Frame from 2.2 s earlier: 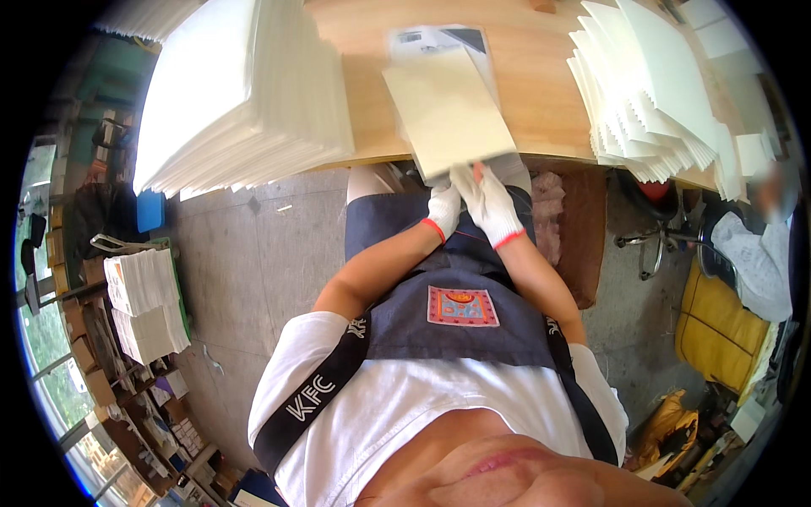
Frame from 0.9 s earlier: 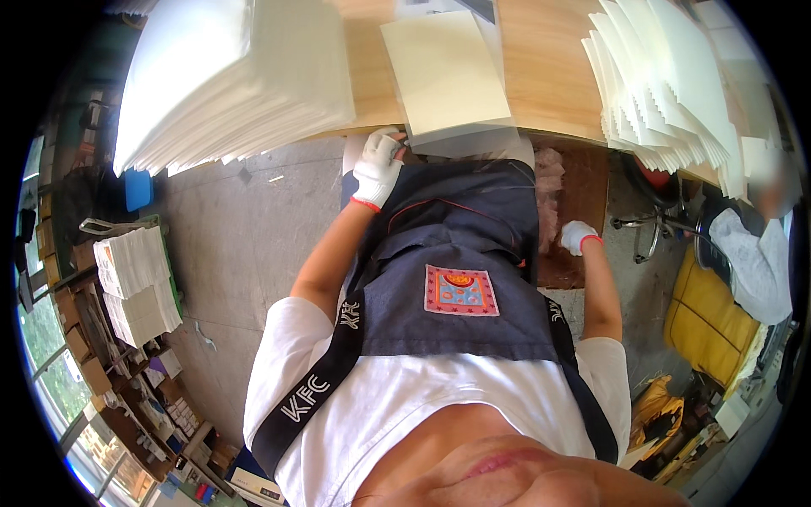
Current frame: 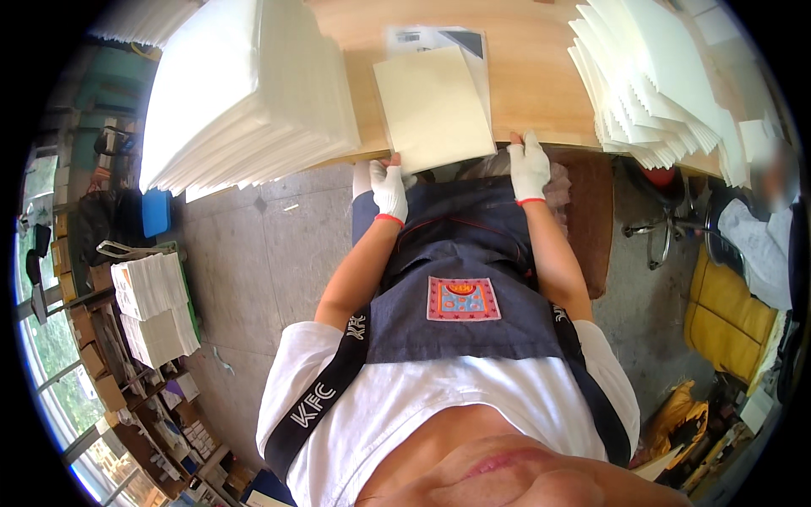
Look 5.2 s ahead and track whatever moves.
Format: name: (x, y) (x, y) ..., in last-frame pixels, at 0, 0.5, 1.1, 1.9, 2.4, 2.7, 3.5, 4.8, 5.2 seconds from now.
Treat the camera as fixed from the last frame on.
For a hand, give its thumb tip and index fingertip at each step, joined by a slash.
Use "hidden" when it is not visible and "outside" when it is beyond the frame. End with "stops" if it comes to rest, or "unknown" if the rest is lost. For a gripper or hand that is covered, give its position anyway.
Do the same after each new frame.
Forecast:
cream paper pad: (433, 109) (453, 68) (205, 66) (199, 78) stops
cream paper pad: (674, 61) (674, 61) (674, 61) (664, 48) (659, 51) (508, 162) (497, 145) (449, 97) (447, 102)
clear printed plastic sleeve: (433, 109) (453, 68) (205, 66) (199, 78) stops
clear printed plastic sleeve: hidden hidden (403, 117) (446, 72) (443, 66) (441, 61) (431, 67) (449, 101) (449, 107)
left hand: (396, 153)/(396, 161) (418, 101)/(403, 116) (157, 173)/(156, 159) (452, 141)/(460, 118) (426, 110)/(425, 99) (413, 107)/(419, 99) (451, 119)/(460, 108) (422, 174)/(429, 177) (412, 178)/(409, 172)
right hand: (509, 137)/(514, 146) (506, 126)/(495, 135) (307, 41)/(326, 72) (697, 108)/(682, 99) (703, 118)/(695, 107) (577, 180)/(566, 161) (538, 196)/(534, 186) (441, 181)/(442, 175) (570, 221)/(569, 217)

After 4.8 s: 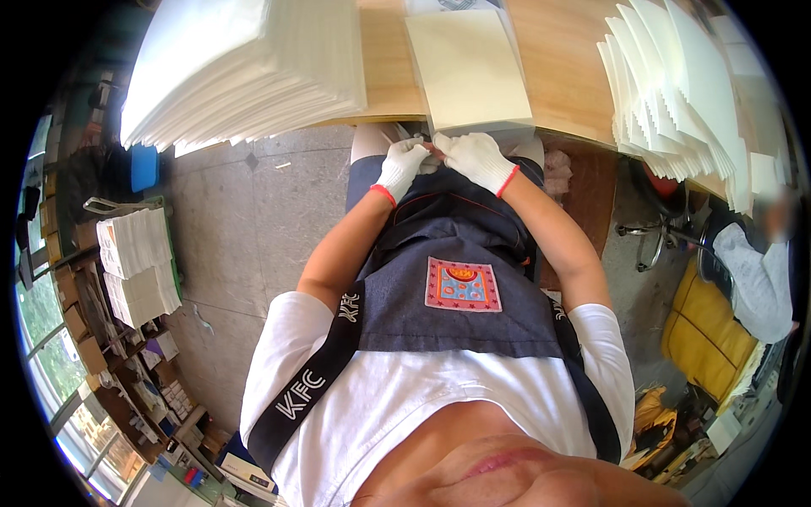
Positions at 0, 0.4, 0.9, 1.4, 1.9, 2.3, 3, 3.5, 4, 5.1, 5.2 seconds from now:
cream paper pad: (466, 70) (463, 75) (453, 85) (465, 69) (180, 18) (187, 29) stops
cream paper pad: (703, 76) (703, 76) (703, 76) (703, 76) (703, 76) (703, 76) (705, 68) (597, 86) (516, 134) (460, 68) (459, 70)
clear printed plastic sleeve: (466, 74) (464, 80) (452, 87) (465, 69) (179, 18) (187, 29) stops
clear printed plastic sleeve: hidden hidden hidden hidden (426, 82) (426, 82) (466, 42) (457, 41) (465, 39) (460, 73) (461, 75)
left hand: (427, 145)/(434, 149) (416, 148)/(414, 141) (412, 138)/(406, 145) (429, 104)/(422, 102) (104, 119)/(108, 105) (231, 170)/(227, 157) (465, 92)/(470, 76) (423, 82)/(435, 73) (425, 77)/(441, 69) (466, 150)/(471, 146) (452, 154)/(456, 149)
right hand: (447, 155)/(448, 149) (571, 212)/(570, 208) (505, 137)/(514, 137) (526, 128)/(518, 139) (300, 3)/(318, 29) (580, 48)/(557, 49) (729, 130)/(715, 117) (659, 162)/(650, 143) (551, 190)/(549, 179) (497, 131)/(482, 122) (502, 141)/(483, 136)

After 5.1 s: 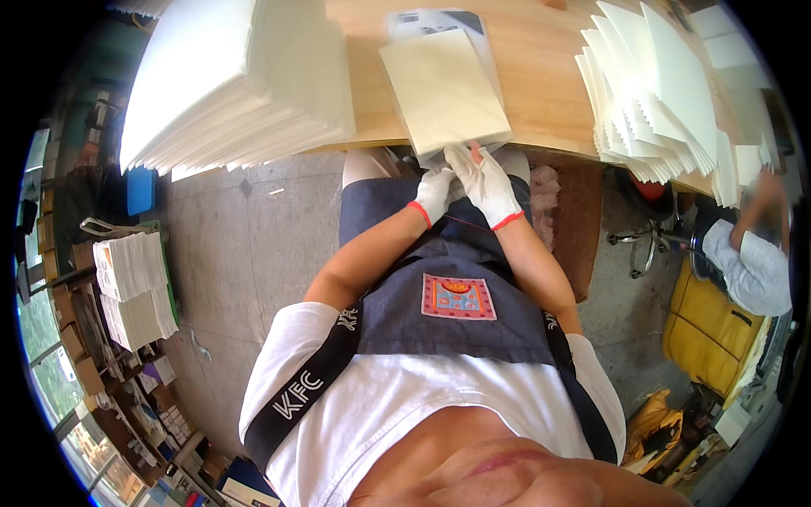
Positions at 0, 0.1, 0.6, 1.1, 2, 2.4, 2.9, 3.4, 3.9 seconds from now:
cream paper pad: (444, 91) (443, 93) (442, 94) (442, 100) (429, 112) (361, 54) (188, 42) stops
clear printed plastic sleeve: (444, 96) (444, 98) (443, 100) (443, 105) (429, 112) (361, 54) (188, 42) stops
left hand: (452, 171)/(457, 167) (439, 176)/(443, 170) (410, 170)/(418, 172) (396, 173)/(392, 163) (387, 154)/(386, 157) (266, 156)/(258, 137) (152, 162)/(151, 150) (399, 160)/(407, 142) (427, 105)/(441, 96)
right hand: (482, 151)/(467, 143) (486, 160)/(468, 156) (427, 176)/(432, 167) (564, 227)/(569, 226) (498, 145)/(496, 159) (463, 107)/(449, 113) (356, 21)/(359, 62) (679, 125)/(661, 116) (721, 146)/(719, 141)

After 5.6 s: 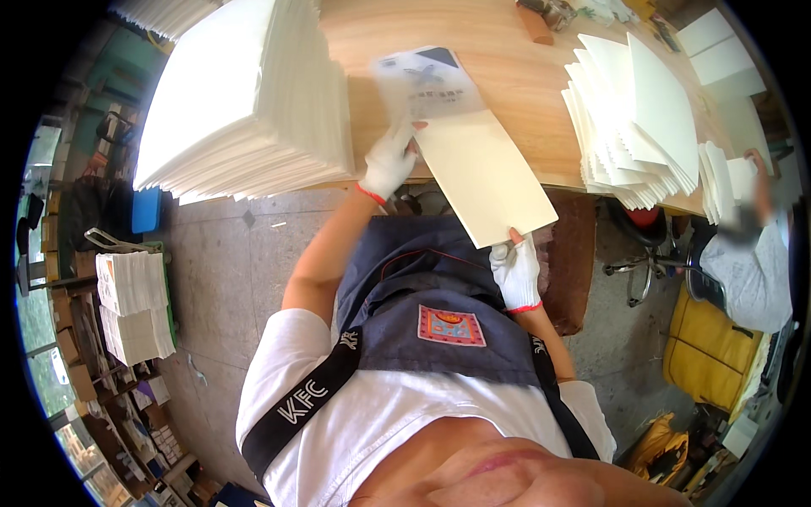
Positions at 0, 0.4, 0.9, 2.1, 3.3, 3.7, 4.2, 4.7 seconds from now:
cream paper pad: (484, 175) (469, 193) (434, 128) (428, 138) (431, 141) (426, 139) (426, 145) (207, 85)
clear printed plastic sleeve: (428, 99) (426, 114) (436, 133) (429, 143) (432, 147) (425, 141) (426, 145) (206, 86)
left hand: (407, 147)/(418, 125) (457, 192)/(463, 180) (430, 204)/(433, 198) (419, 212)/(420, 210) (387, 208)/(387, 204) (393, 205)/(388, 205) (393, 182)/(390, 177) (129, 176)/(124, 148)
right hand: (515, 228)/(514, 216) (494, 249)/(489, 240) (468, 192)/(452, 188) (428, 195)/(422, 190) (560, 250)/(562, 250) (479, 202)/(480, 189) (482, 183)/(478, 192) (323, 72)/(327, 98)

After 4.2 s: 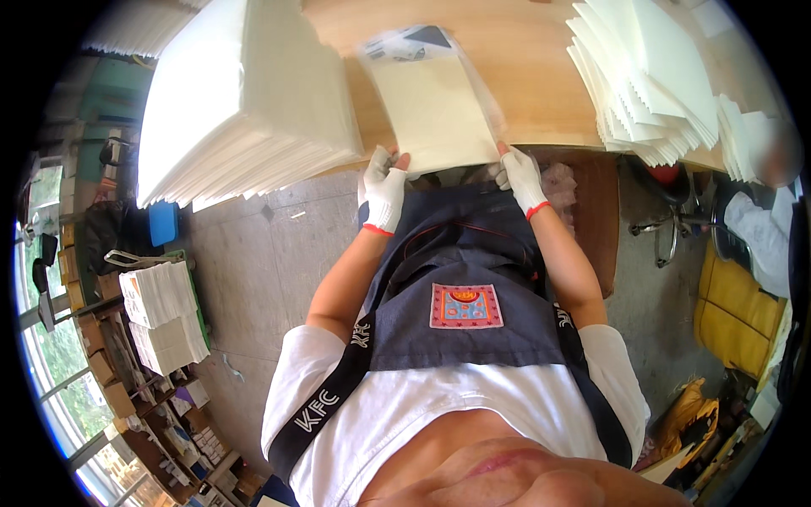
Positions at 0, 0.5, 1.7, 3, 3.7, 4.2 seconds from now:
cream paper pad: (436, 117) (195, 90) (193, 82) stops
cream paper pad: (674, 66) (674, 66) (674, 57) (508, 136) (502, 153) (464, 114)
clear printed plastic sleeve: (436, 117) (195, 91) (193, 82) stops
clear printed plastic sleeve: hidden (435, 78) (448, 76) (429, 61) (438, 72) (464, 117)
left hand: (406, 158)/(402, 153) (130, 196)/(121, 170) (461, 125)/(449, 107) (416, 106)/(427, 94) (467, 136)/(484, 127) (461, 192)/(465, 186)
right hand: (499, 149)/(496, 160) (311, 55)/(320, 81) (699, 103)/(690, 93) (561, 177)/(557, 166) (538, 208)/(531, 196) (493, 169)/(484, 167)

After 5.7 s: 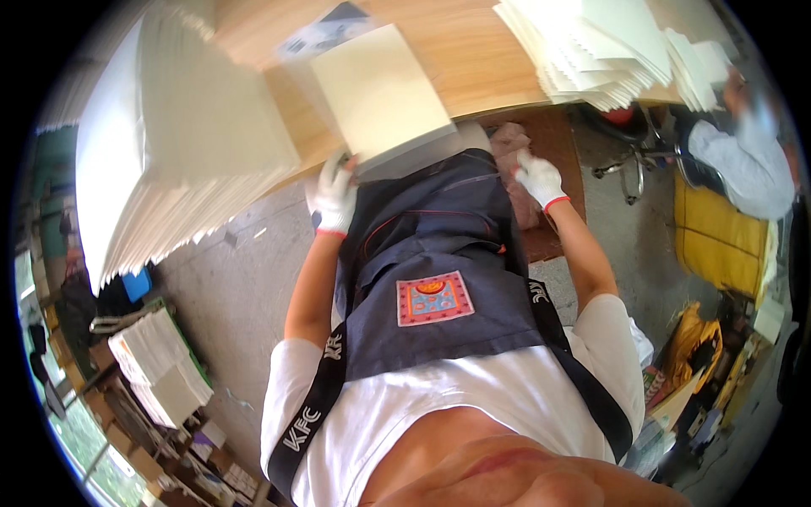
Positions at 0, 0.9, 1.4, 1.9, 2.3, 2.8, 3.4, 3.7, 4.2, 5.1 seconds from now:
cream paper pad: (380, 91) (383, 94) (135, 139) (99, 158) stops
cream paper pad: (621, 25) (621, 25) (621, 25) (621, 25) (620, 1) (617, 31) (471, 137) (452, 116) (439, 116) (370, 86)
clear printed plastic sleeve: (383, 98) (383, 94) (134, 139) (99, 158) stops
clear printed plastic sleeve: hidden hidden (344, 62) (344, 62) (344, 62) (350, 59) (344, 60) (343, 63) (349, 61) (370, 89)
left hand: (352, 170)/(351, 161) (366, 148)/(364, 148) (86, 286)/(79, 265) (181, 270)/(176, 263) (340, 178)/(340, 170) (374, 112)/(368, 96) (350, 117)/(349, 108) (345, 113)/(348, 105) (355, 112)/(350, 95) (414, 167)/(414, 153)
right hand: (520, 177)/(518, 159) (461, 115)/(456, 124) (278, 54)/(287, 84) (450, 9)/(442, 6) (598, 24)/(603, 17) (640, 112)/(610, 114) (555, 135)/(542, 119) (515, 133)/(508, 122) (496, 145)/(494, 138) (431, 130)/(417, 126)

